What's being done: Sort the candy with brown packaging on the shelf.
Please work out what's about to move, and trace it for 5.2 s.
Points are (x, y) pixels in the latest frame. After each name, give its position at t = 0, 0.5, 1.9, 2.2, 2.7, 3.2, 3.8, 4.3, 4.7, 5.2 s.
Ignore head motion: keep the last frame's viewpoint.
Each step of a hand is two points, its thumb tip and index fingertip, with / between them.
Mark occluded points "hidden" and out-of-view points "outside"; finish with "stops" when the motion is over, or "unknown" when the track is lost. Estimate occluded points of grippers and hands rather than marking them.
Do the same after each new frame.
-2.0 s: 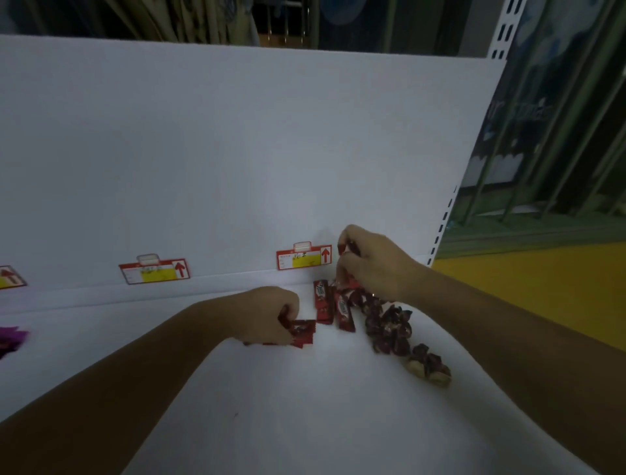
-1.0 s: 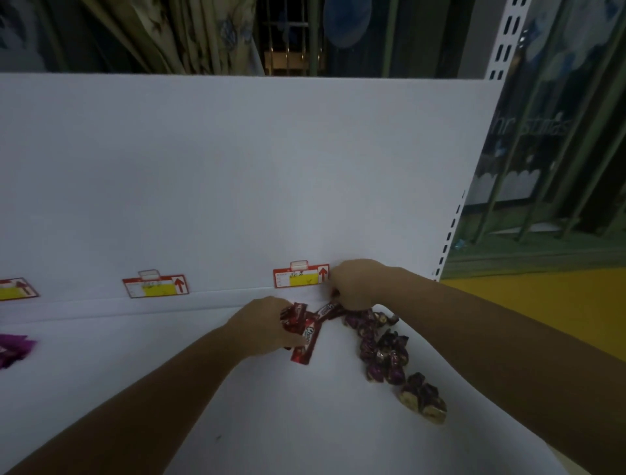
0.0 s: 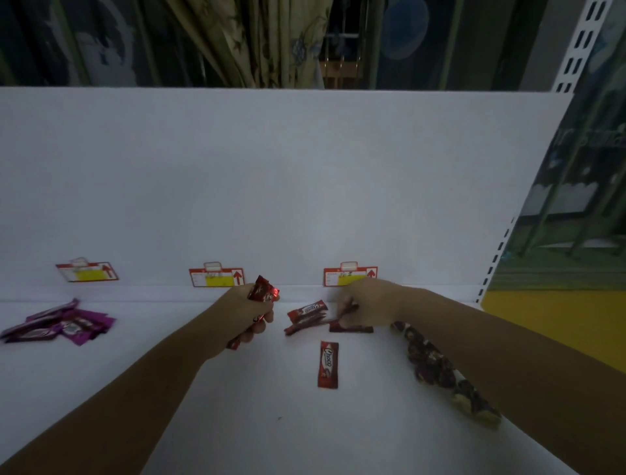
bunch of red chocolate packets: (258, 299) (247, 297) (298, 299) (305, 308) (292, 327) (313, 340) (291, 372) (139, 348) (170, 318) (196, 297)
bunch of red chocolate packets: (328, 317) (309, 318) (342, 318) (364, 314) (353, 322) (347, 330) (355, 307) (263, 332) (251, 336) (223, 322)
red Choco packet: hidden hidden hidden hidden hidden hidden hidden (281, 409) outside outside
left hand: (271, 303)/(275, 303) (259, 304)/(261, 304) (311, 312)/(295, 314) (310, 323)/(300, 315) (290, 335)/(291, 335) (337, 358)/(305, 356) (295, 387)/(278, 388) (145, 360)/(152, 356) (171, 332)/(180, 316) (203, 309)/(201, 297)
right hand: (338, 318)/(339, 318) (315, 326)/(312, 314) (333, 307)/(346, 312) (357, 295)/(354, 289) (355, 295)/(364, 304) (343, 332)/(359, 332) (343, 290)/(341, 286) (251, 298)/(244, 314) (241, 290)/(238, 310) (226, 280)/(214, 293)

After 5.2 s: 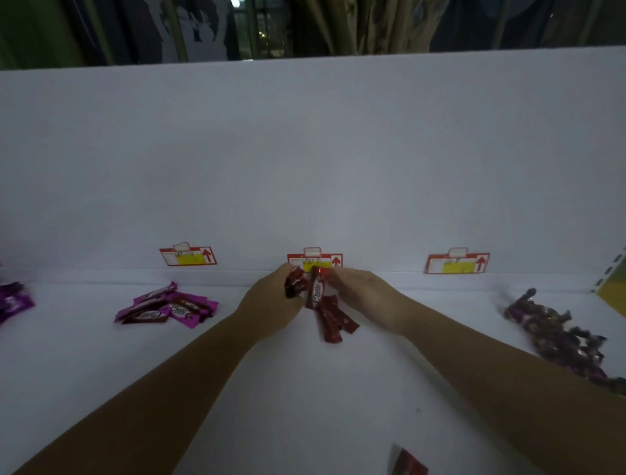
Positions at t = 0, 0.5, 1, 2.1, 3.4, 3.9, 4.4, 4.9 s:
bunch of red chocolate packets: (296, 283) (294, 310) stops
red Choco packet: (408, 464) (408, 464) (316, 352) (307, 347) stops
brown and gold wrapped candy: hidden hidden hidden hidden (468, 284) (465, 292) (461, 291) (449, 289)
left hand: (304, 294)/(304, 283) (384, 429)/(396, 394) (316, 334)/(329, 332) (597, 334)/(566, 341) (451, 296)/(450, 286) (444, 309)/(446, 294) (439, 300)/(441, 289) (442, 291)/(430, 287)
right hand: (332, 266)/(316, 279) (376, 305)/(374, 320) (425, 349)/(420, 347) (604, 390)/(581, 340) (465, 293)/(465, 285) (455, 304)/(462, 296) (457, 297)/(455, 288) (464, 292)/(455, 296)

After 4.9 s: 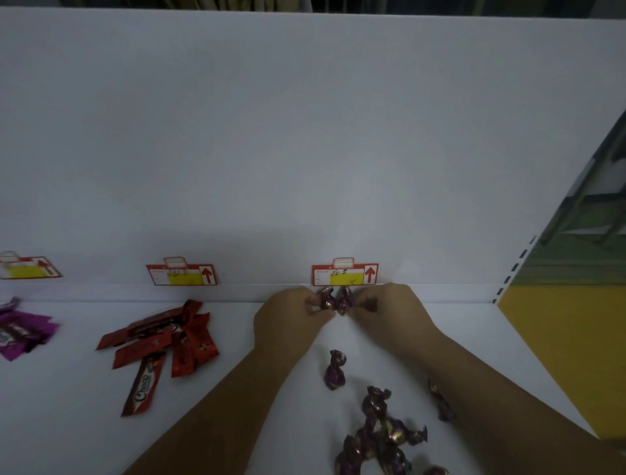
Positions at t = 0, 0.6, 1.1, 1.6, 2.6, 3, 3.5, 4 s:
brown and gold wrapped candy: (335, 370) (335, 370) (335, 370) (334, 367) (331, 318) (342, 313) (353, 301) (353, 301)
brown and gold wrapped candy: (440, 401) (440, 401) (440, 401) (440, 401) (358, 302) (356, 301) (378, 301) (367, 299)
left hand: (332, 305)/(323, 299) (317, 300)/(323, 295) (321, 305)/(313, 304) (337, 392)/(339, 360) (335, 327)/(336, 315) (345, 322)/(342, 309) (325, 305)/(317, 296) (319, 302)/(309, 300)
right hand: (356, 305)/(348, 309) (339, 302)/(347, 310) (352, 299)/(365, 319) (470, 371)/(440, 361) (357, 306)/(354, 302) (357, 309)/(358, 303) (373, 306)/(390, 323) (365, 308)/(370, 306)

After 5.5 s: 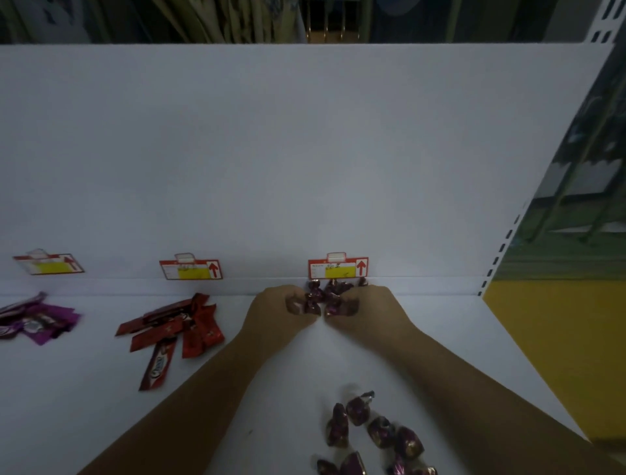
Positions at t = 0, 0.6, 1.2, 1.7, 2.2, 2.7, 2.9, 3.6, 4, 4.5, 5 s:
brown and gold wrapped candy: (359, 407) (359, 407) (359, 407) (359, 408) (346, 338) (346, 301) (348, 299) (346, 304) stops
brown and gold wrapped candy: (381, 431) (381, 431) (381, 431) (381, 431) (378, 400) (374, 310) (368, 302) (360, 300) (361, 301) stops
left hand: (316, 314)/(315, 304) (320, 308)/(315, 298) (316, 309)/(315, 295) (346, 406)/(371, 396) (351, 354)/(351, 343) (354, 300)/(340, 304) (355, 300)/(337, 305) (331, 305)/(309, 305) (321, 304)/(314, 297) (320, 301)/(312, 308) (318, 321)/(310, 305)
right hand: (333, 313)/(344, 318) (334, 307)/(334, 304) (332, 309)/(333, 308) (395, 401)/(390, 400) (371, 392)/(382, 395) (368, 318)/(368, 308) (364, 310)/(362, 308) (353, 311)/(359, 306) (357, 310)/(364, 293) (355, 307)/(357, 292) (366, 303)/(376, 292)

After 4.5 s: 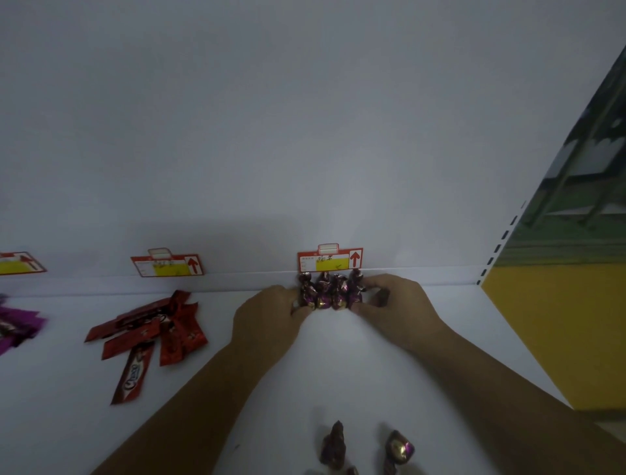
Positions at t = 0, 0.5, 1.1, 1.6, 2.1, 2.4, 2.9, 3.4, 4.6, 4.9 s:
brown and gold wrapped candy: (308, 296) (309, 300) (317, 326) (308, 300) (306, 299) (306, 299) (306, 300) (308, 311) stops
brown and gold wrapped candy: (355, 295) (356, 299) (356, 300) (356, 300) (356, 293) (356, 297) (354, 298) (358, 311) stops
brown and gold wrapped candy: (334, 446) (334, 446) (334, 446) (334, 446) (334, 446) (334, 446) (334, 446) (334, 446) (303, 306) (302, 307)
brown and gold wrapped candy: (398, 450) (398, 450) (398, 450) (398, 450) (398, 450) (398, 450) (398, 450) (398, 450) (325, 314) (322, 313)
left hand: (311, 296)/(303, 303) (310, 318)/(301, 300) (326, 331)/(302, 320) (302, 296)/(302, 294) (325, 300)/(308, 298) (324, 297)/(305, 301) (328, 302)/(308, 303) (318, 442)/(340, 411) (306, 312)/(300, 306) (308, 316)/(299, 310)
right hand: (349, 301)/(351, 285) (361, 298)/(372, 285) (395, 457)/(367, 436) (384, 308)/(381, 312) (341, 305)/(351, 298) (348, 308)/(354, 291) (354, 304)/(366, 300) (411, 447)/(377, 429) (331, 319)/(332, 320) (326, 319)/(327, 318)

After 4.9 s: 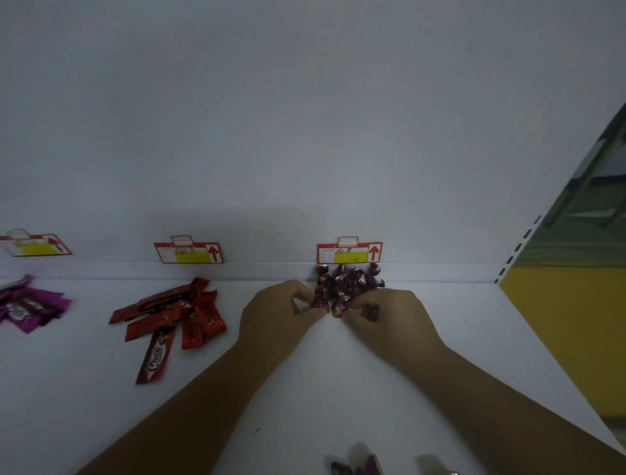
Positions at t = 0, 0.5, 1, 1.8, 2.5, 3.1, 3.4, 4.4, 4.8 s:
brown and gold wrapped candy: (362, 467) (362, 467) (362, 467) (365, 464) (347, 331) (363, 333) (386, 304) (376, 300) (373, 302)
brown and gold wrapped candy: outside outside outside outside (361, 306) stops
left hand: (325, 307)/(317, 301) (326, 307)/(319, 299) (328, 307)/(319, 301) outside/(374, 468) (358, 339)/(351, 329) (359, 339)/(363, 318) (322, 308)/(308, 289) (366, 319)/(329, 292) (363, 308)/(327, 289)
right hand: (344, 311)/(345, 310) (338, 307)/(344, 307) (340, 308)/(350, 310) outside (358, 312)/(360, 308) (363, 342)/(367, 330) (384, 315)/(396, 321) (372, 306)/(375, 305) (374, 306)/(370, 301)

